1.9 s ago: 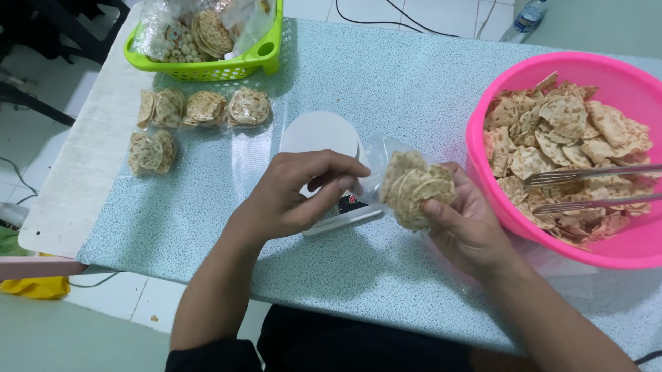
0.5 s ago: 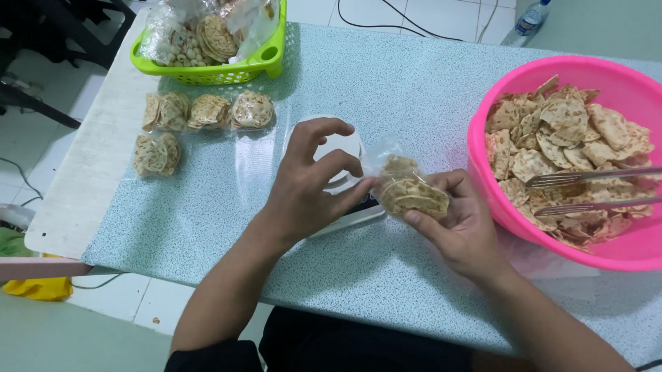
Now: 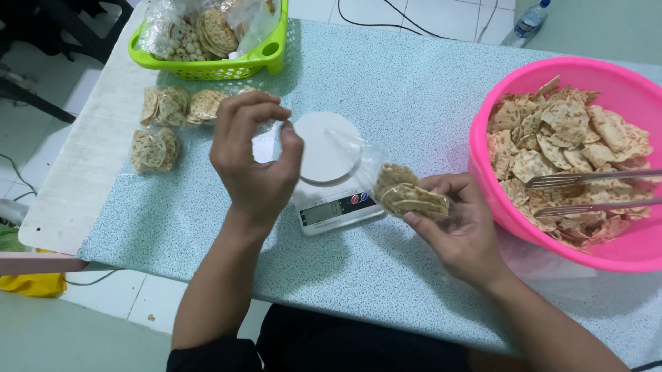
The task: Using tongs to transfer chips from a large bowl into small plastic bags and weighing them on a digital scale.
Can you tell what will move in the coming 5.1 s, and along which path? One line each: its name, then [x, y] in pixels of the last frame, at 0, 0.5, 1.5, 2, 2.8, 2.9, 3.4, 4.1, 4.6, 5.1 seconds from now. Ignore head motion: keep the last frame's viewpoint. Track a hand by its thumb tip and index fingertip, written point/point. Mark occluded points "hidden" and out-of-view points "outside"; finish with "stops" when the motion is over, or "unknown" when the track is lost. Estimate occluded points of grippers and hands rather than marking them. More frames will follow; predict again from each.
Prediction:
small clear plastic bag of chips: [403, 191] [402, 198] [414, 181] [403, 193] [411, 179] [407, 183] [404, 187] [398, 184] [390, 194] [394, 192]
left hand: [289, 124]/[288, 116] [330, 192]/[363, 170] [276, 115]/[269, 111] [319, 137]/[311, 141] [315, 145]/[320, 128] [322, 156]/[328, 134] [278, 127]/[297, 140] [381, 175]/[381, 181] [396, 233]/[406, 176] [403, 217]/[410, 183]
right hand: [411, 218]/[435, 197] [416, 213]/[420, 184] [423, 202]/[447, 180] [412, 209]/[429, 206] [422, 199]/[431, 179] [419, 202]/[425, 179] [411, 208]/[421, 186] [405, 214]/[414, 175] [424, 192]/[424, 182] [425, 200]/[425, 187]

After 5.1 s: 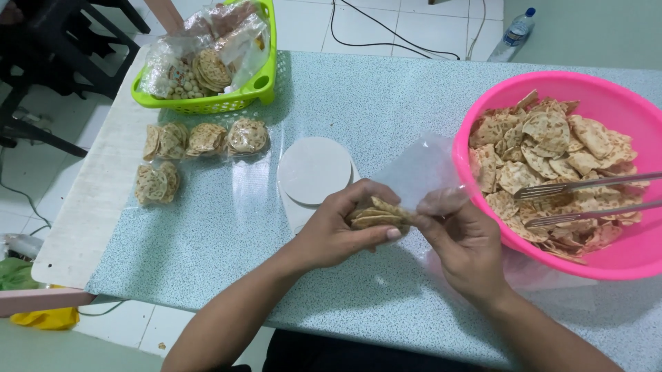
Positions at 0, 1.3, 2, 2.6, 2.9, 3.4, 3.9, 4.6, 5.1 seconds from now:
small clear plastic bag of chips: [385, 214] [393, 208] [393, 219] [387, 208] [394, 211] [396, 210] [398, 213] [381, 193] [316, 162]
left hand: [395, 238]/[399, 204] [377, 210]/[376, 185] [360, 198]/[373, 190] [370, 212]/[369, 212] [382, 229]/[382, 228] [377, 214]/[369, 199] [374, 214]/[372, 203] [365, 218]/[375, 193] [298, 172]/[323, 150]
right hand: [417, 220]/[416, 207] [422, 211]/[419, 208] [427, 211]/[422, 203] [429, 223]/[414, 231] [391, 243]/[420, 191] [401, 228]/[404, 202] [414, 220]/[419, 183] [406, 228]/[424, 175] [408, 231]/[418, 184]

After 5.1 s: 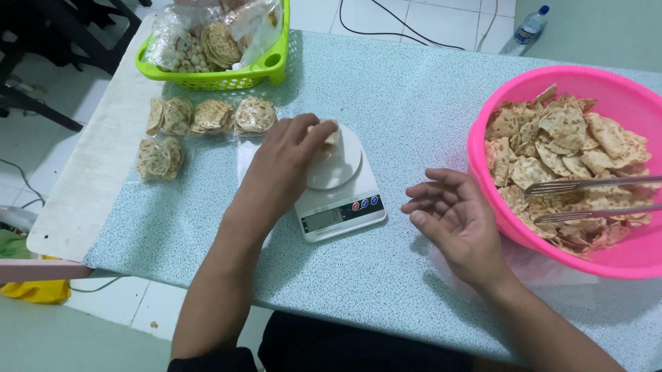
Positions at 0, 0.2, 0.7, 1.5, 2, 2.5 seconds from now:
small clear plastic bag of chips: [326, 145] [327, 157] [322, 156] [332, 156] [369, 174] [330, 147]
left hand: [306, 153]/[334, 132] [324, 190]/[340, 147] [312, 145]/[316, 131] [348, 195]/[339, 126] [359, 174]/[384, 146] [343, 161]/[330, 116]
right hand: [417, 219]/[429, 172] [416, 219]/[427, 174] [414, 219]/[424, 178] [413, 222]/[422, 180] [384, 253]/[412, 197] [371, 266]/[360, 217]

